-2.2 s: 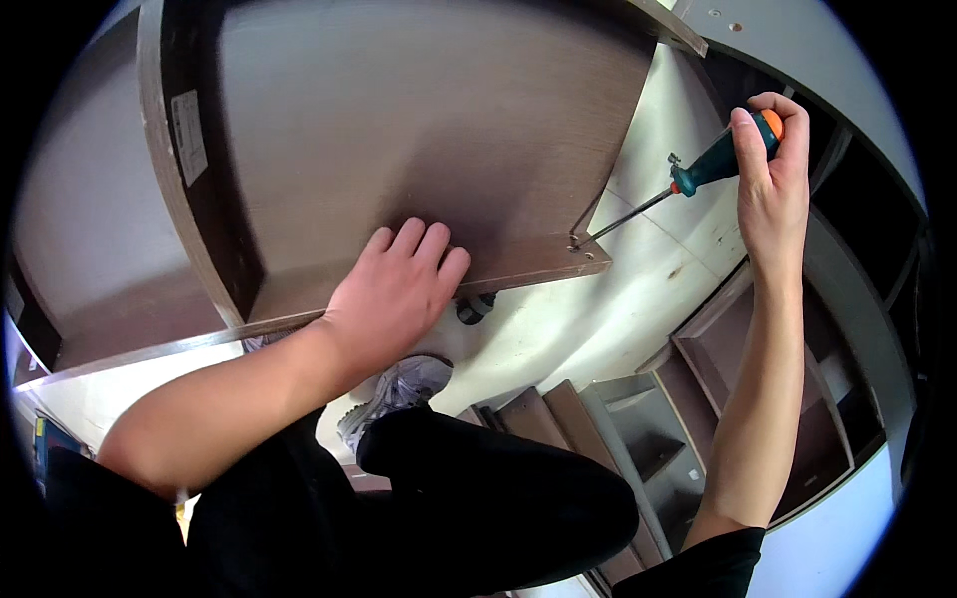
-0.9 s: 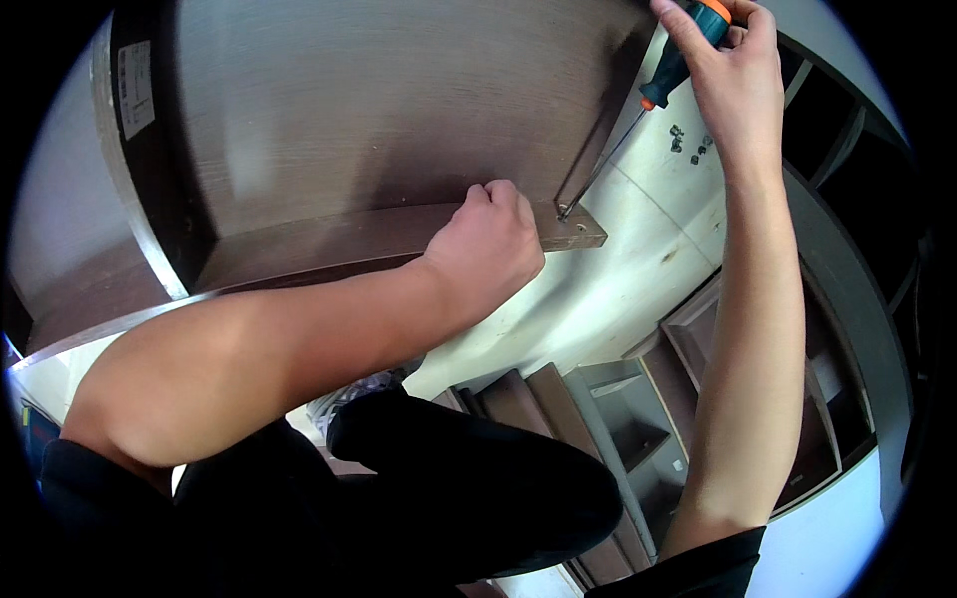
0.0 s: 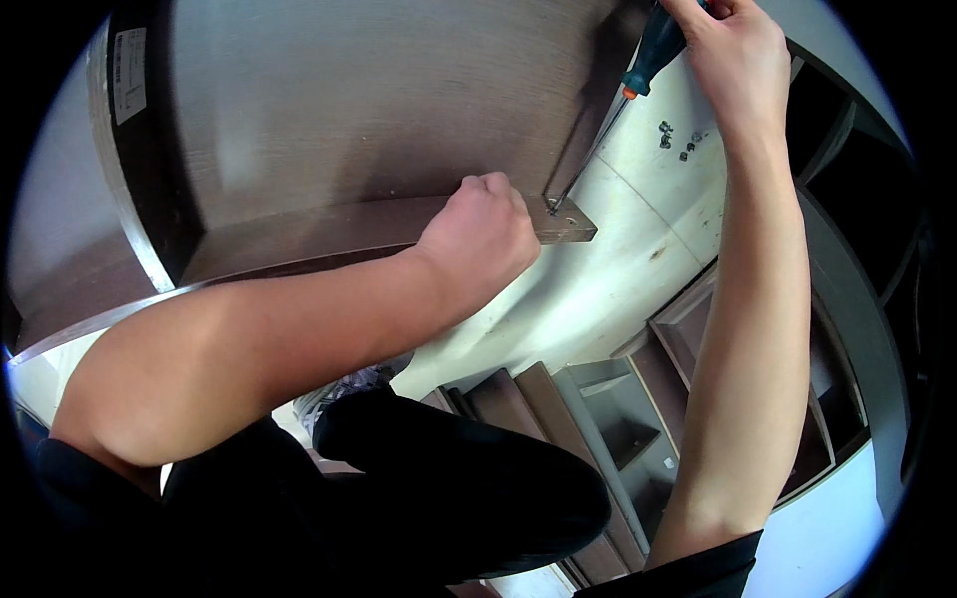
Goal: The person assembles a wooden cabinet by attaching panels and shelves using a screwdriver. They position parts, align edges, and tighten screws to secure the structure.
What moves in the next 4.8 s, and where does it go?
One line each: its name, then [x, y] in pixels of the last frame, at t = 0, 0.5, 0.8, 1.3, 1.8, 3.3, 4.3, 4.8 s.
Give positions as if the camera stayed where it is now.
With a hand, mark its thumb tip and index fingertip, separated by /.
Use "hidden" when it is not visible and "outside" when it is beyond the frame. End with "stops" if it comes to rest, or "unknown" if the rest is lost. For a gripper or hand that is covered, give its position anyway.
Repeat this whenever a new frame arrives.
green and orange screwdriver: [636, 84] [637, 83] [644, 87] [687, 104] [731, 244] hidden [309, 289] [381, 363]
ladder-shaped brown wooden frame: [142, 132] [142, 132] [142, 132] [142, 132] [142, 132] [202, 88] [148, 101] [362, 227]
left hand: [475, 245]/[479, 229] [477, 243]/[482, 227] [475, 246]/[482, 221] [485, 254]/[495, 223] [472, 264]/[491, 232] unknown
right hand: outside outside outside [769, 53]/[761, 33] [802, 138]/[762, 131] [106, 173]/[168, 151] [75, 231]/[106, 210] [327, 346]/[391, 353]

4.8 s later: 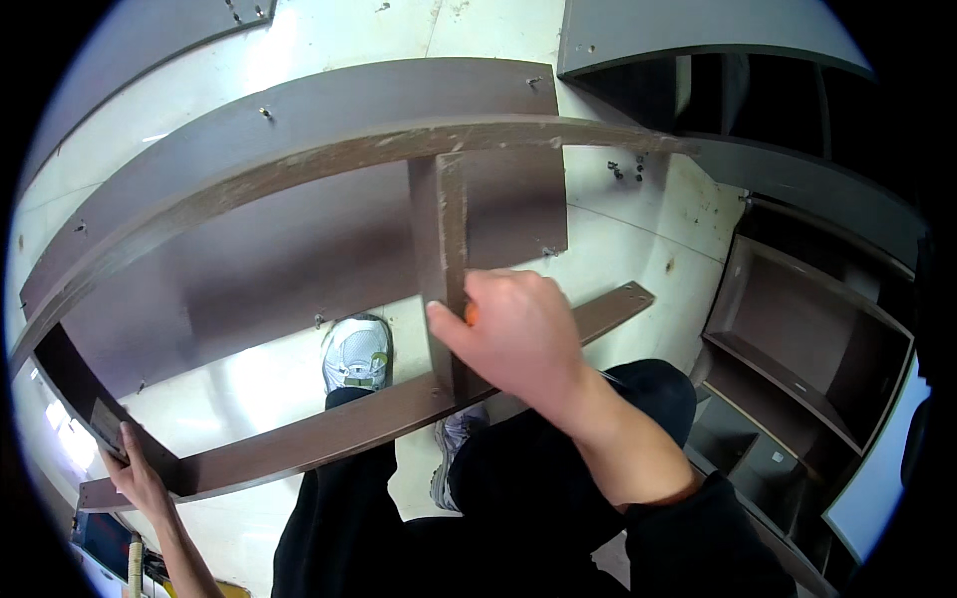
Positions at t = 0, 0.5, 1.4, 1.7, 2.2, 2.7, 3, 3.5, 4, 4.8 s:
green and orange screwdriver: [473, 314] [629, 300] [607, 318] [573, 361] [624, 380] [601, 419] [577, 385] [629, 410] [553, 416] [523, 430]
ladder-shaped brown wooden frame: [444, 277] [582, 274] [579, 324] [542, 342] [490, 313] [485, 342] [463, 314] [452, 300] [415, 287] [401, 286]
left hand: [122, 428]/[115, 416] [166, 374]/[167, 330] [226, 436]/[226, 428] [222, 445]/[224, 427] [218, 453]/[213, 431] [224, 464]/[215, 429] [219, 456]/[209, 424] [213, 448]/[211, 417] [201, 435]/[200, 410] [195, 426]/[200, 430]
right hand: [444, 305]/[477, 313] [599, 292]/[631, 309] [596, 324]/[619, 332] [549, 360]/[582, 368] [496, 330]/[526, 332] [489, 366]/[511, 370] [473, 337]/[499, 342] [595, 383]/[599, 390] [554, 362]/[575, 361] [542, 378]/[534, 380]

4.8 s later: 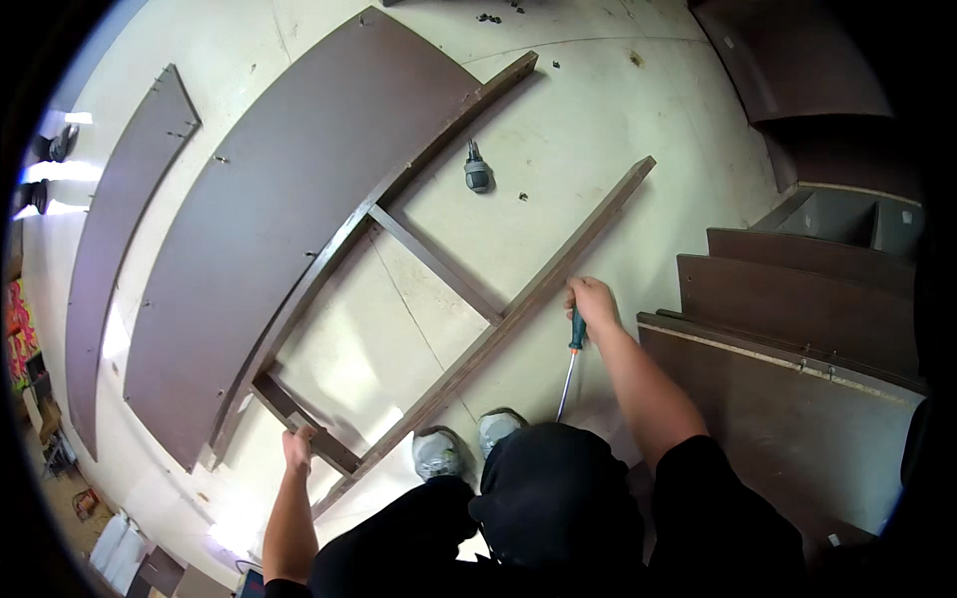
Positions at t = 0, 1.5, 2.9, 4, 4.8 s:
green and orange screwdriver: [577, 338] hidden [523, 111] [531, 592] outside
ladder-shaped brown wooden frame: [435, 265] [431, 274] [435, 266] [454, 279] [456, 269]
left hand: [308, 427]/[315, 430] [411, 236]/[384, 240] [422, 235]/[402, 243] [290, 359]/[282, 347] [307, 333]/[312, 324]
right hand: [571, 281]/[566, 286] [529, 188]/[537, 178] [478, 92]/[477, 86] [463, 565]/[409, 532] [531, 564]/[484, 539]

